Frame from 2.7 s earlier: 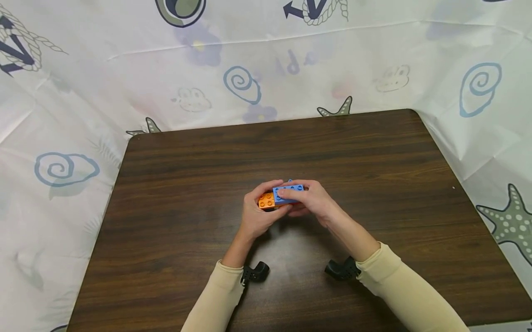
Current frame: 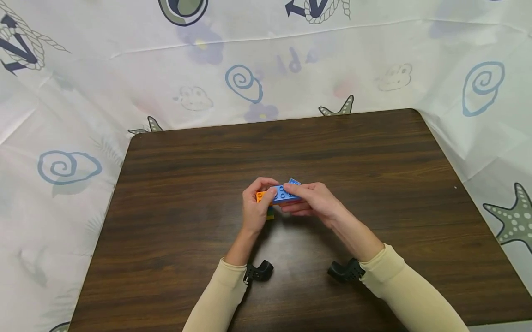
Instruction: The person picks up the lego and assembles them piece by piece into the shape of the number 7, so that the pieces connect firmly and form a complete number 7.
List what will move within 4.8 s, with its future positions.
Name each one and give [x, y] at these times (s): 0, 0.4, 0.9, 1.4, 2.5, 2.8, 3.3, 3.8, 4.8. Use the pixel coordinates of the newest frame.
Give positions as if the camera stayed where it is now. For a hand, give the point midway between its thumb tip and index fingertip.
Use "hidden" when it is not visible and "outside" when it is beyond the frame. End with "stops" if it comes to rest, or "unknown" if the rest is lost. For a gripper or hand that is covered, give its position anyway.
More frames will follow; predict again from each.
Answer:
multicolored lego assembly: [277, 196] [277, 196] [277, 196] [276, 196] [265, 192] [263, 192] [260, 190] [262, 187] [266, 193]
left hand: [269, 186] [266, 186] [265, 187] [267, 189] [262, 202] [264, 201] [265, 195] [262, 190] [275, 199]
right hand: [276, 192] [276, 192] [276, 191] [277, 190] [296, 186] [294, 187] [290, 190] [288, 188] [293, 179]

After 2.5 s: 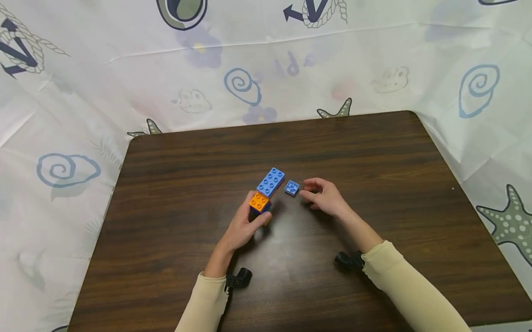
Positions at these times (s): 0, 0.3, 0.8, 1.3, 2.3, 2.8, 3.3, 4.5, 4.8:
small light blue square lego brick: [292, 188] [292, 188] [292, 188] [292, 188] [295, 185] [277, 189] [276, 189] [280, 189] [280, 189]
left hand: [261, 204] [263, 203] [264, 197] [260, 192] [274, 200] [277, 199] [277, 200] [266, 193] [266, 192]
right hand: [295, 188] [292, 189] [288, 191] [287, 189] [292, 181] [269, 188] stops

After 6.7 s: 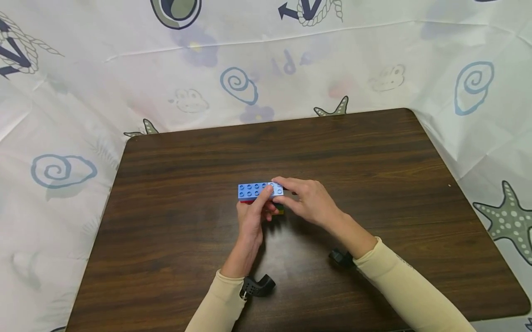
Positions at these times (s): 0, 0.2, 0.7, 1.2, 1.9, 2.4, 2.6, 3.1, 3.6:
multicolored lego assembly: [259, 194] [259, 194] [259, 194] [263, 194] [264, 194] [266, 193] [275, 199] [293, 202] [296, 205]
small light blue square lego brick: [277, 189] [276, 189] [276, 190] [276, 190] [275, 190] [277, 185] [281, 186] [293, 186] [296, 189]
left hand: [262, 189] [263, 190] [264, 191] [258, 191] [248, 190] [238, 188] [241, 184] [258, 190] [262, 194]
right hand: [267, 190] [267, 190] [267, 190] [267, 191] [267, 191] [269, 186] [273, 185] [288, 185] [290, 187]

